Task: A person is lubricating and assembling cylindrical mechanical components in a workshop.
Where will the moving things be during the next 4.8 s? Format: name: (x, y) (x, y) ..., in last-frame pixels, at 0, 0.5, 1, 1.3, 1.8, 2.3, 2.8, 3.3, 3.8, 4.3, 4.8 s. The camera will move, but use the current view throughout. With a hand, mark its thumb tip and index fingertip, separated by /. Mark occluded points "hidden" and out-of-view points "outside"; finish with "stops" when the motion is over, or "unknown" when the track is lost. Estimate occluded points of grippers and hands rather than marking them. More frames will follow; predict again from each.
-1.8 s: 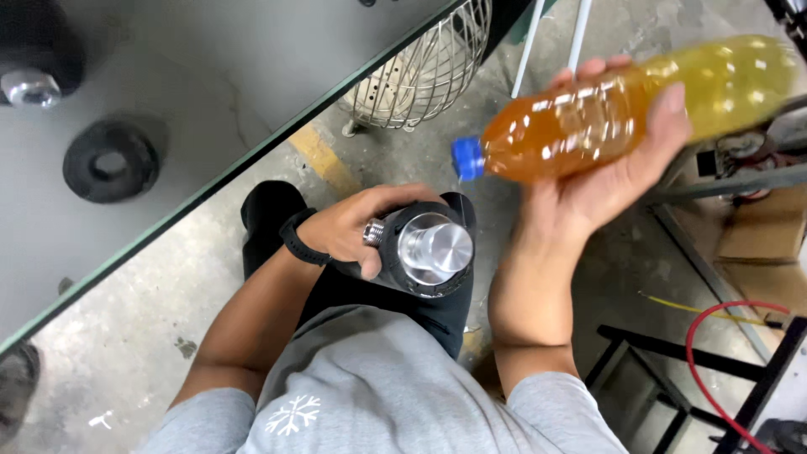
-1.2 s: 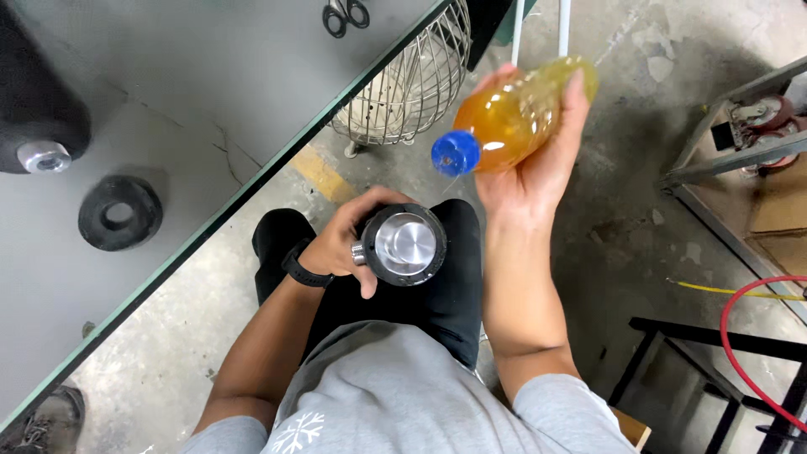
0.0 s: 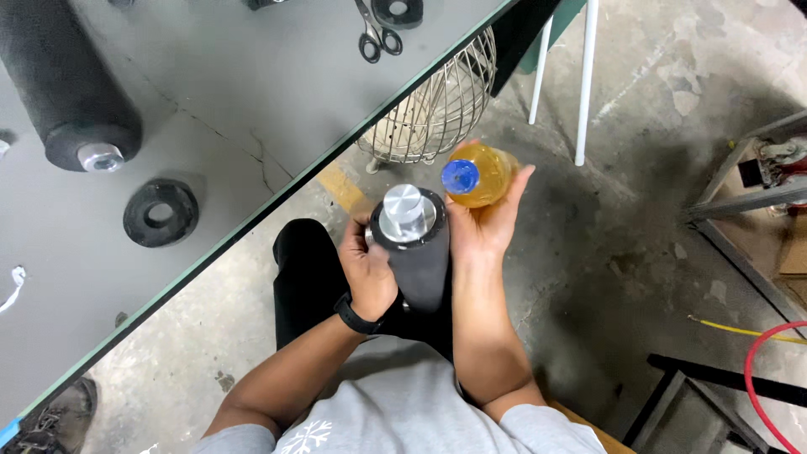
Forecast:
plastic bottle of amber liquid with blue cap: (483, 175) (473, 165) (502, 187) (535, 201) (576, 206) (614, 194) (589, 193) (576, 206) (589, 175) (576, 206) (579, 206)
black cylinder with threaded metal end: (415, 246) (395, 223) (393, 248) (406, 256) (405, 254) (412, 254) (410, 249) (403, 253) (411, 263) (399, 245) (395, 246)
left hand: (381, 231)/(381, 229) (447, 269)/(366, 195) (412, 276)/(359, 200) (436, 291)/(377, 202) (436, 290)/(376, 199) (440, 292)/(384, 199) (441, 286)/(385, 199) (432, 294)/(381, 200) (433, 302)/(394, 210) (429, 281)/(373, 193) (428, 283)/(373, 192)
right hand: (528, 163)/(483, 150) (525, 151)/(474, 136) (553, 174)/(512, 165) (585, 197)/(546, 173) (622, 212)/(584, 179) (681, 211)/(630, 159) (634, 203)/(593, 158) (620, 220)/(575, 174) (642, 176)/(612, 138) (624, 210)/(583, 179) (621, 210)/(580, 173)

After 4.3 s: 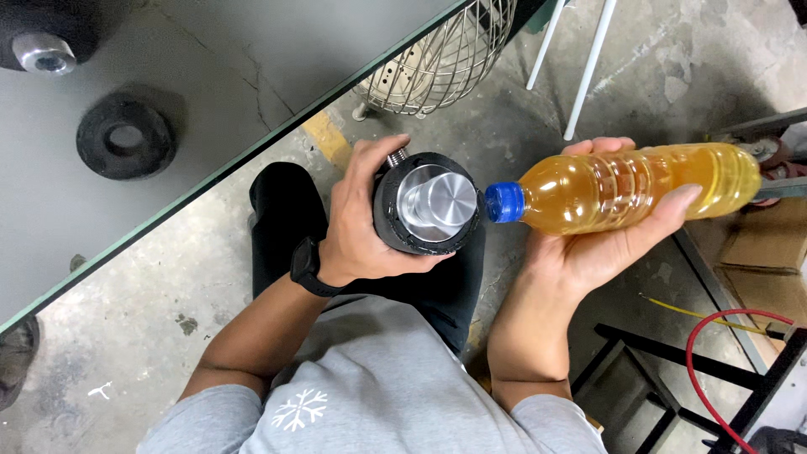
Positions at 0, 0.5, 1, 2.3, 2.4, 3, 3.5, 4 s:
plastic bottle of amber liquid with blue cap: (630, 187) (639, 187) (651, 192) (653, 181) (654, 179) (658, 170) (657, 166) (660, 163)
black cylinder with threaded metal end: (424, 207) (422, 208) (423, 205) (424, 216) (424, 220) (427, 226) (426, 232) (427, 236)
left hand: (450, 249)/(403, 142) (452, 252)/(406, 141) (452, 250)/(403, 135) (447, 264)/(411, 150) (447, 269)/(415, 153) (445, 277)/(424, 160) (435, 288)/(430, 162) (423, 293)/(425, 157)
right hand: (692, 198)/(641, 157) (694, 198)/(643, 150) (707, 209)/(650, 154) (711, 190)/(637, 145) (713, 190)/(639, 142) (716, 181)/(638, 132) (716, 177)/(638, 129) (722, 173)/(643, 124)

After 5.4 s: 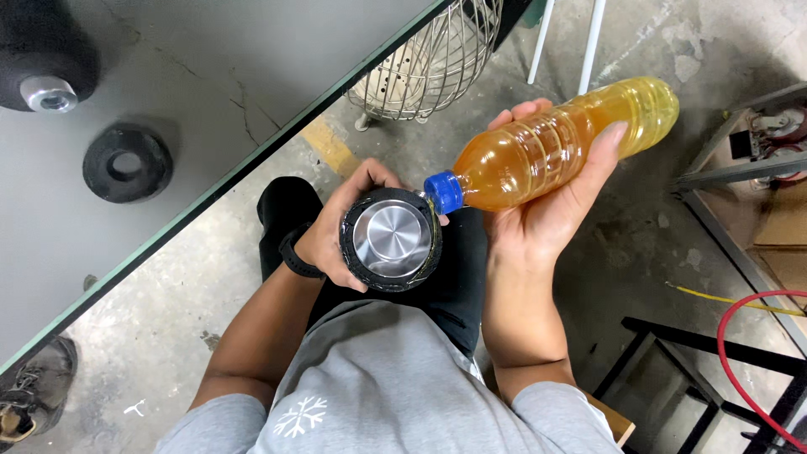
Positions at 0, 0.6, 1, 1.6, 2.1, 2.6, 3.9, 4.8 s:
plastic bottle of amber liquid with blue cap: (561, 144) (555, 139) (550, 139) (542, 141) (536, 144) (529, 145) (503, 164) (557, 217)
black cylinder with threaded metal end: (391, 241) (384, 253) (386, 264) (378, 278) (380, 289) (378, 296) (400, 251) (306, 205)
left hand: (357, 290)/(393, 201) (342, 294)/(397, 215) (337, 302)/(404, 231) (318, 306)/(411, 249) (322, 312)/(423, 256) (318, 318)/(419, 270) (382, 300)/(408, 208) (307, 273)/(255, 162)
right hand: (623, 136)/(551, 111) (615, 132)/(543, 104) (609, 131)/(540, 106) (601, 130)/(544, 101) (598, 136)/(537, 104) (589, 136)/(528, 101) (545, 147)/(506, 145) (577, 216)/(553, 207)

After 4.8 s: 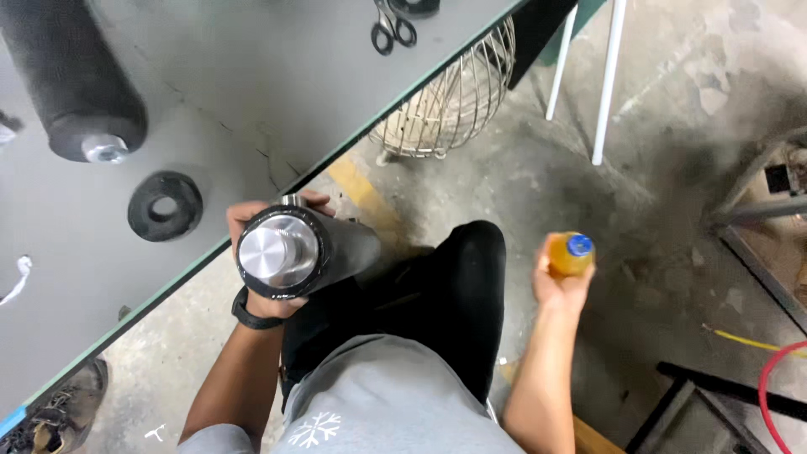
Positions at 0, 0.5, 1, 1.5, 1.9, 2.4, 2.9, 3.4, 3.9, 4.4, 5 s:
plastic bottle of amber liquid with blue cap: (570, 255) (343, 82) outside outside (418, 78) (525, 248) (522, 281) (519, 283) (522, 290) (521, 280) (506, 291)
black cylinder with threaded metal end: (313, 250) (309, 289) (305, 289) (302, 292) (306, 268) (384, 259) (401, 255) (405, 251) (406, 246) stops
left hand: (311, 314)/(270, 211) (333, 338)/(291, 252) (314, 332)/(290, 256) (310, 333)/(289, 262) (307, 324)/(284, 230) (405, 300)/(361, 204) (432, 277)/(385, 202) (435, 277)/(390, 202) (437, 276)/(387, 197) (438, 267)/(386, 197) (435, 273)/(382, 198)
right hand: (590, 255)/(566, 245) (375, 55)/(334, 62) (382, 41)/(334, 26) (282, 17)/outside (360, 119)/(404, 63) (498, 269)/(536, 219) (507, 297)/(514, 240) (512, 311)/(510, 246) (514, 318)/(511, 251) (516, 314)/(516, 238) (496, 331)/(493, 247)

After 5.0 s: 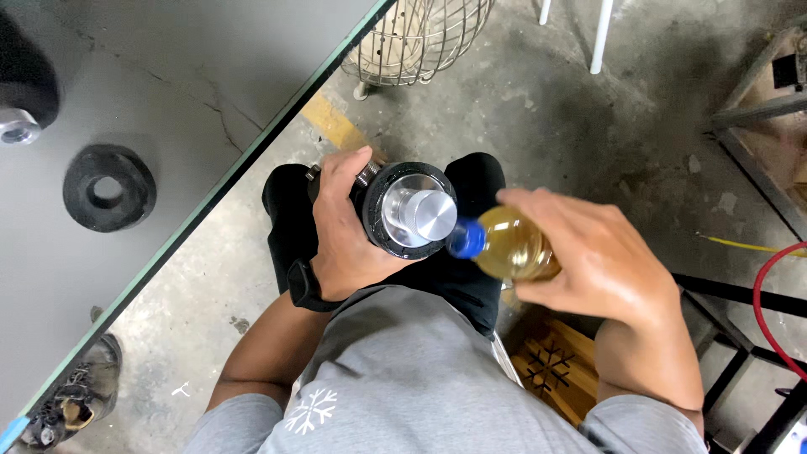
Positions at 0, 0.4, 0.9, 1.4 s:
plastic bottle of amber liquid with blue cap: (520, 245) (508, 210) (413, 220) (418, 222)
black cylinder with threaded metal end: (397, 206) (332, 219) (242, 223) (303, 198)
left hand: (437, 233)/(366, 154) (378, 238)/(274, 172) (244, 235)/(143, 187) (299, 214)/(263, 148)
right hand: (509, 287)/(503, 198) (475, 258)/(487, 172) (401, 258)/(380, 188) (420, 264)/(390, 187)

